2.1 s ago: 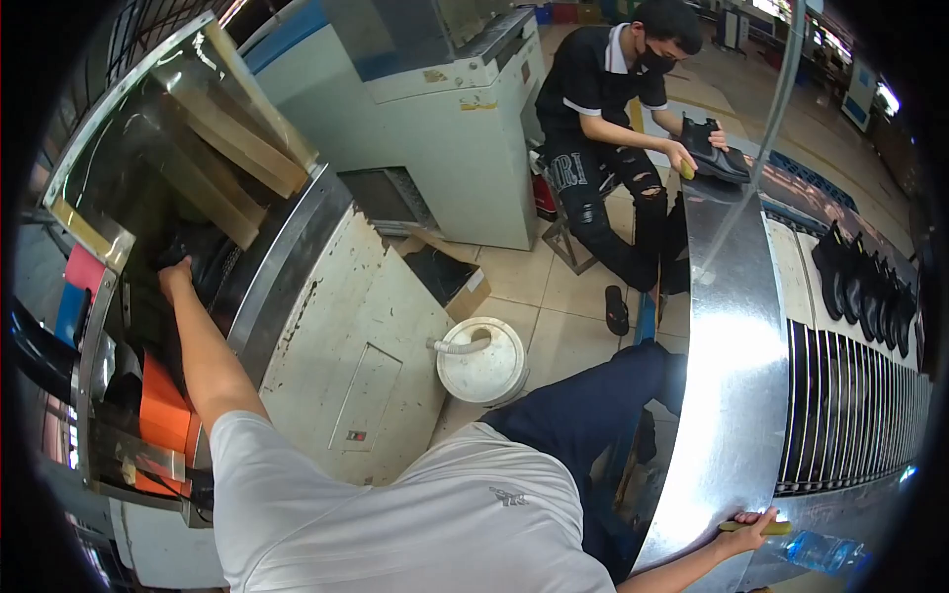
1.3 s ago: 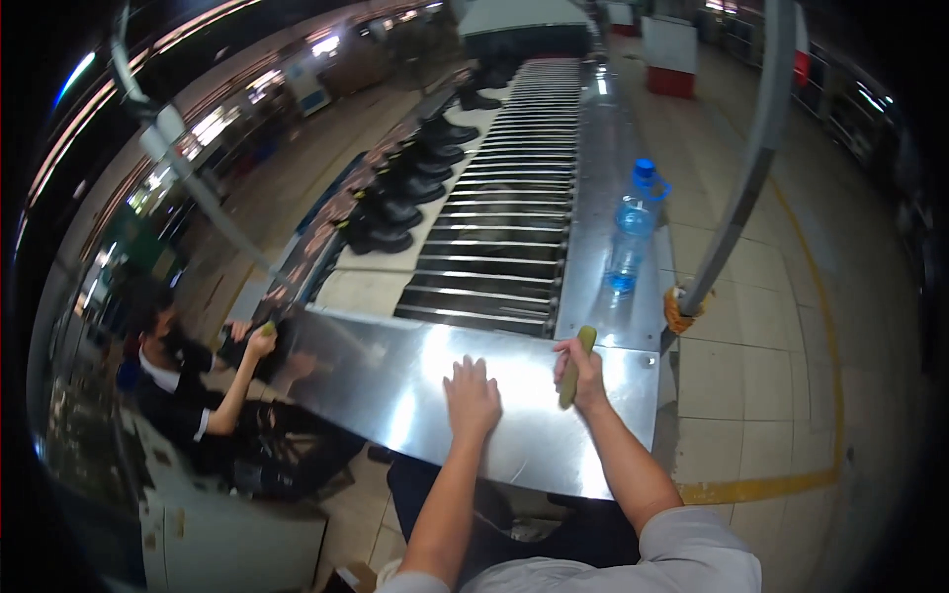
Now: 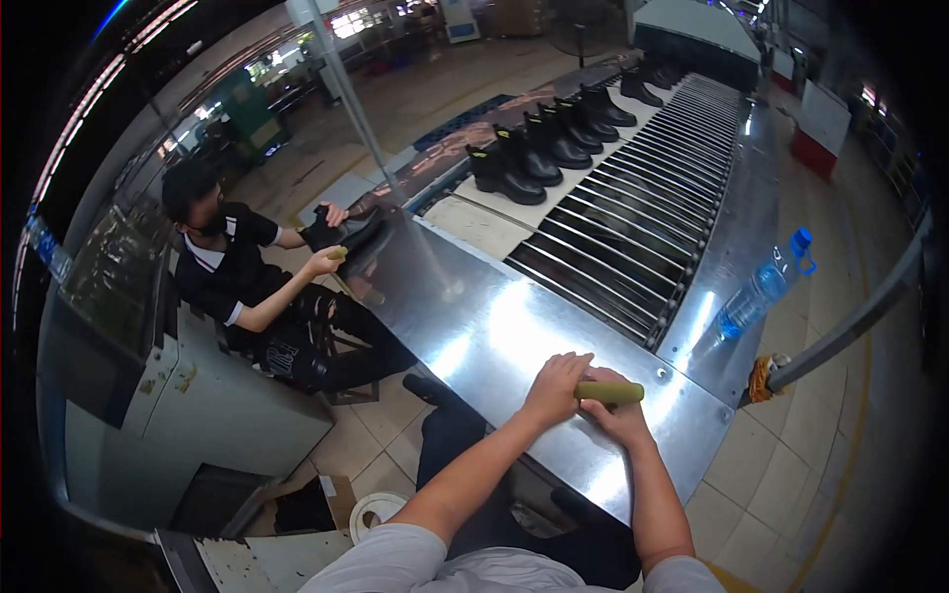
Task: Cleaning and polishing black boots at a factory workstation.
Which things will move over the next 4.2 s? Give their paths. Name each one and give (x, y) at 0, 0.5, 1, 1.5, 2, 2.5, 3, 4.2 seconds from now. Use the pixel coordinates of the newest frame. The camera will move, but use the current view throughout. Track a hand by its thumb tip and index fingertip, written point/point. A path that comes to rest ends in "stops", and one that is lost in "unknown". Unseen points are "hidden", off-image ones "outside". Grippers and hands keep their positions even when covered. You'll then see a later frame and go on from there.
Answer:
right hand: (581, 405)/(587, 378) (609, 383)/(616, 366) (599, 394)/(605, 376) (596, 399)/(599, 391) (590, 401)/(595, 391) (596, 401)/(599, 377) stops

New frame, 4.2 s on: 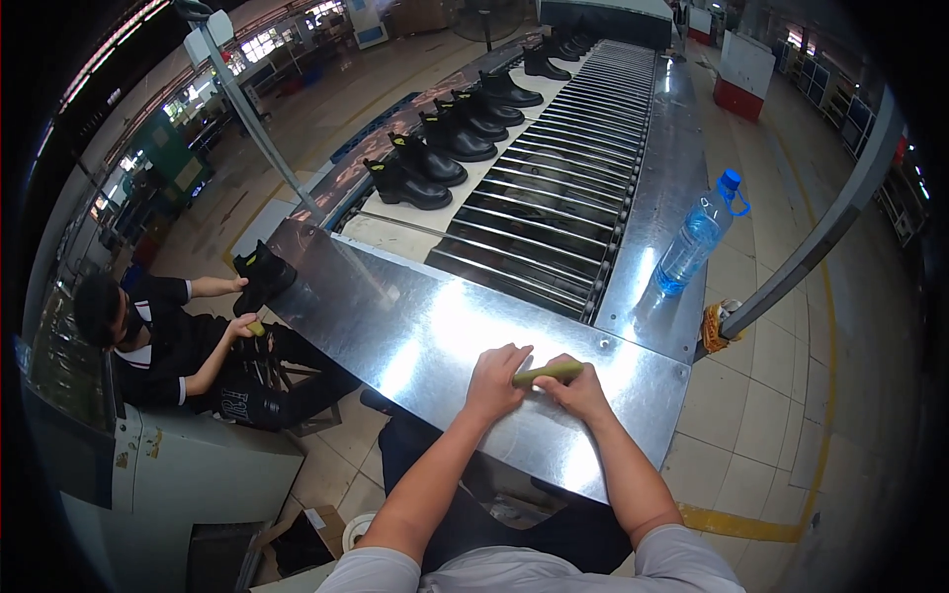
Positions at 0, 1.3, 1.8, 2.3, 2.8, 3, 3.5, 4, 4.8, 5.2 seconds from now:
olive-green rubbing stick: (547, 374) (530, 300) (516, 327) (500, 321) (497, 317) (489, 309) (593, 339) (603, 341) (577, 341) (582, 324)
black ankle boot: (406, 187) (406, 187) (406, 187) (394, 192) (391, 209) (375, 289) (502, 405) (522, 398) stops
left hand: (525, 376)/(530, 345) (496, 346)/(488, 323) (409, 217)/(394, 214) (404, 178)/(370, 199) (359, 211)/(374, 201) (348, 287)/(366, 273) (479, 388)/(495, 374) (512, 386)/(513, 381) (519, 389)/(519, 386) (522, 391)/(522, 388)
right hand: (535, 385)/(537, 360) (537, 281)/(523, 287) (500, 321)/(504, 305) (484, 325)/(492, 302) (483, 322)/(491, 301) (480, 314)/(491, 293) (579, 330)/(585, 313) (602, 311)/(589, 311) (570, 319)/(564, 336) (571, 292)/(573, 303)

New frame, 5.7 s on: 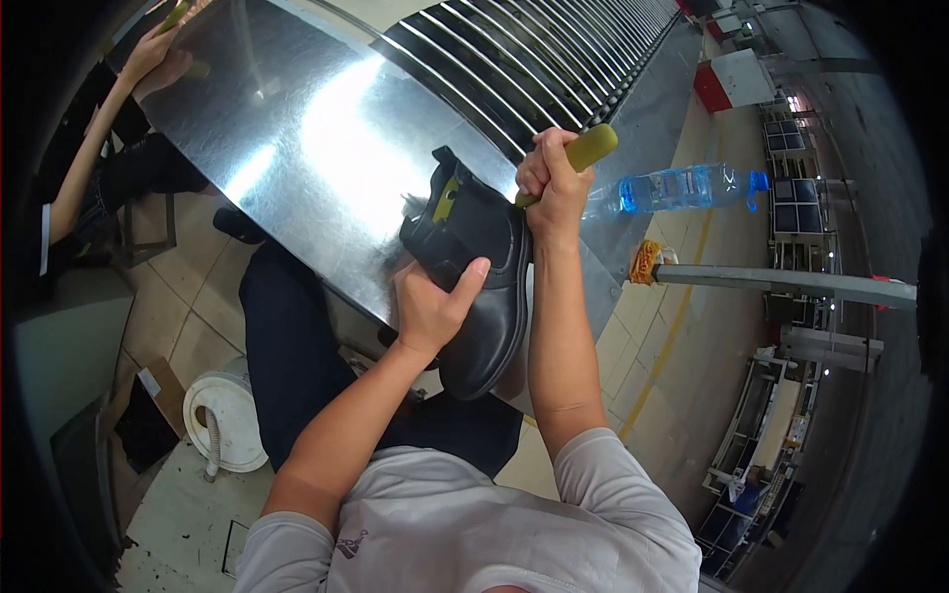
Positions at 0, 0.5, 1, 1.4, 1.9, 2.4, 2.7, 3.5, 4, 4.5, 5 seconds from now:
olive-green rubbing stick: (565, 166) (585, 265) (586, 230) (589, 245) (590, 294) (410, 445) (436, 468) (515, 261) (497, 231) (570, 294) (558, 304)
black ankle boot: (474, 264) (470, 271) (472, 270) (476, 272) (475, 272) (469, 277) (467, 267) (350, 289) (347, 288) (461, 298) (465, 315)
left hand: (482, 262)/(472, 252) (479, 252)/(469, 245) (478, 254)/(467, 245) (481, 254)/(467, 245) (481, 251)/(470, 249) (477, 248)/(465, 236) (468, 240)/(459, 232) (319, 322)/(294, 250) (319, 318)/(300, 261) (391, 300)/(422, 247) (385, 321)/(413, 268)
right hand: (549, 138)/(544, 145) (585, 247)/(551, 258) (603, 192)/(576, 211) (612, 212)/(579, 226) (579, 273)/(552, 282) (391, 428)/(416, 427) (404, 452)/(417, 443) (521, 224)/(501, 243) (485, 197)/(477, 212) (580, 262)/(566, 258) (573, 274)/(550, 287)

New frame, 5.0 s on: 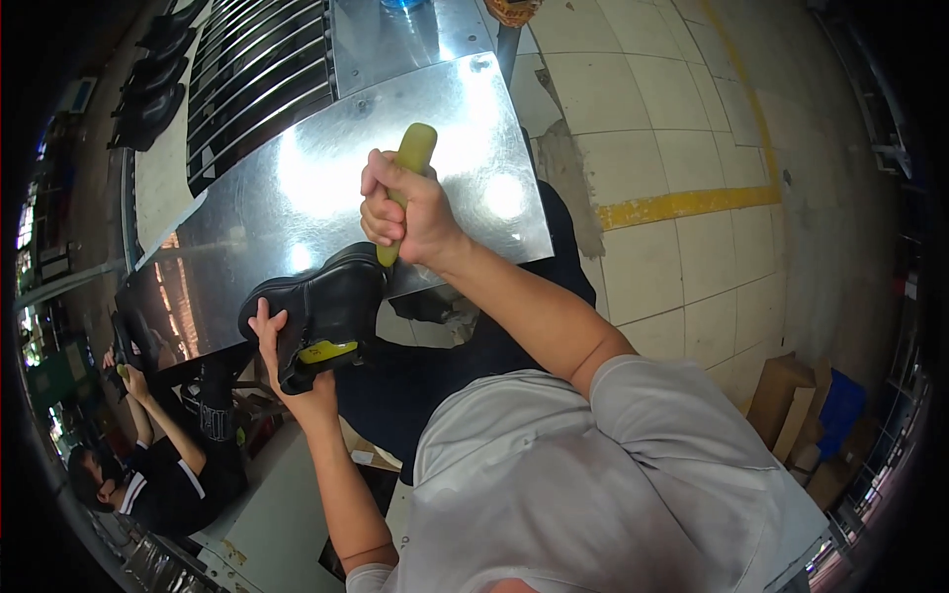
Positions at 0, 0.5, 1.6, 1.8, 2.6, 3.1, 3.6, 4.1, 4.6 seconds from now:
olive-green rubbing stick: (403, 190) (401, 205) (240, 269) (217, 268) (218, 268) (199, 288) (187, 302) (252, 288) (211, 290)
black ankle boot: (323, 308) (339, 318) (340, 339) (339, 329) (344, 313) (327, 324) (336, 326) (354, 323) (341, 328)
left hand: (324, 343)/(282, 313) (338, 338)/(304, 324) (374, 358)/(340, 347) (376, 358)/(345, 345) (240, 307)/(260, 284) (246, 311)/(264, 289) (243, 317)/(262, 288) stops
right hand: (376, 155)/(373, 193) (357, 191)/(372, 212) (217, 290)/(238, 282) (199, 287)/(221, 279) (192, 280)/(213, 276) (184, 302)/(204, 297) (176, 318)/(188, 308) (210, 290)/(217, 277) (183, 308)/(194, 292)

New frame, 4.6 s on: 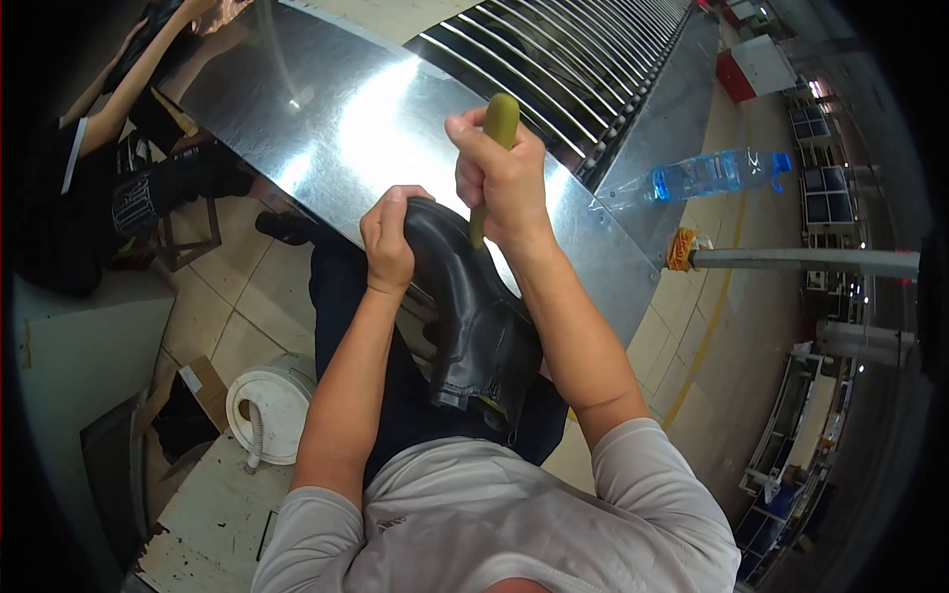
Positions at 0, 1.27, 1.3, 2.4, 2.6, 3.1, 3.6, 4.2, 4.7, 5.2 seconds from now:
olive-green rubbing stick: (492, 163) (561, 279) (555, 278) (582, 290) (586, 287) (591, 268) (593, 226) (599, 226) (623, 329) (643, 293)
black ankle boot: (472, 307) (489, 272) (488, 274) (448, 254) (449, 250) (465, 248) (473, 243) (468, 244) (499, 254) (468, 254)
left hand: (390, 189)/(427, 201) (532, 323)/(502, 260) (533, 355)/(494, 280) (513, 307)/(538, 246) (518, 301)/(541, 249) (530, 300)/(542, 260) (531, 307)/(539, 273) (530, 309)/(542, 276) (442, 288)/(432, 267) (429, 302)/(426, 244)
right hand: (448, 122)/(458, 129) (561, 258)/(554, 269) (551, 257)/(546, 268) (611, 259)/(592, 266) (612, 255)/(594, 261) (609, 231)/(593, 241) (594, 194)/(581, 214) (589, 211)/(572, 221) (655, 305)/(624, 292) (662, 263)/(638, 270)

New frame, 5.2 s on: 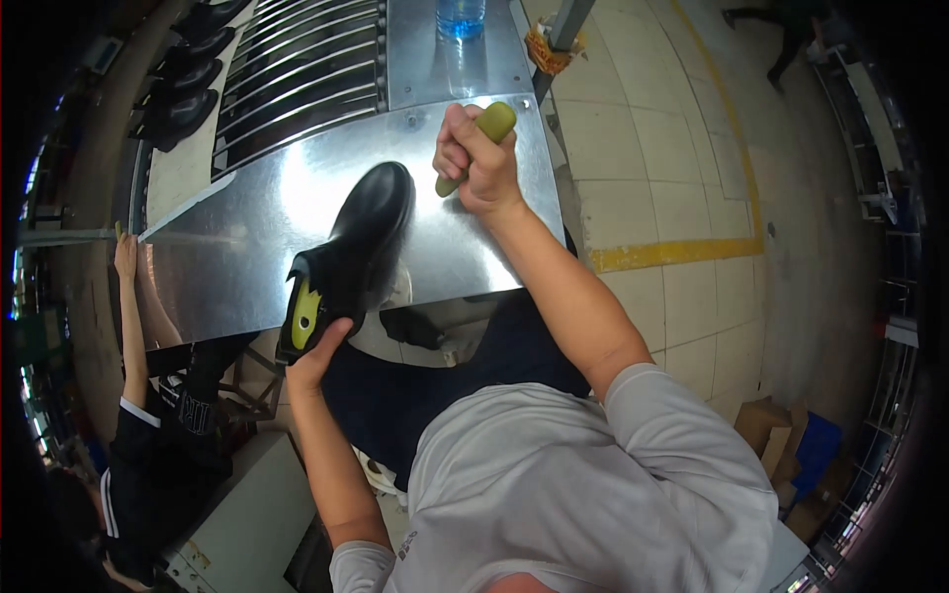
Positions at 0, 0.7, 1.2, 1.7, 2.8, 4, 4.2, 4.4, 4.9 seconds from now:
olive-green rubbing stick: (474, 148) (398, 101) (322, 109) (308, 209) (465, 223) (365, 243) (343, 258) (330, 264) (410, 166)
black ankle boot: (348, 259) (340, 257) (330, 268) (327, 273) (365, 357) (360, 356) (362, 362) (361, 367) (373, 366)
left hand: (342, 322)/(312, 287) (332, 312)/(314, 280) (311, 308)/(308, 278) (314, 302)/(312, 279) (352, 409)/(333, 390) (338, 395)/(316, 373) (343, 399)/(321, 375) (347, 403)/(324, 376) (355, 403)/(334, 379)
right hand: (452, 107)/(446, 137) (359, 73)/(367, 99) (277, 111)/(295, 128) (265, 239)/(289, 223) (427, 204)/(430, 201) (323, 242)/(340, 237) (305, 261)/(321, 254) (293, 264)/(309, 256) (374, 132)/(386, 136)

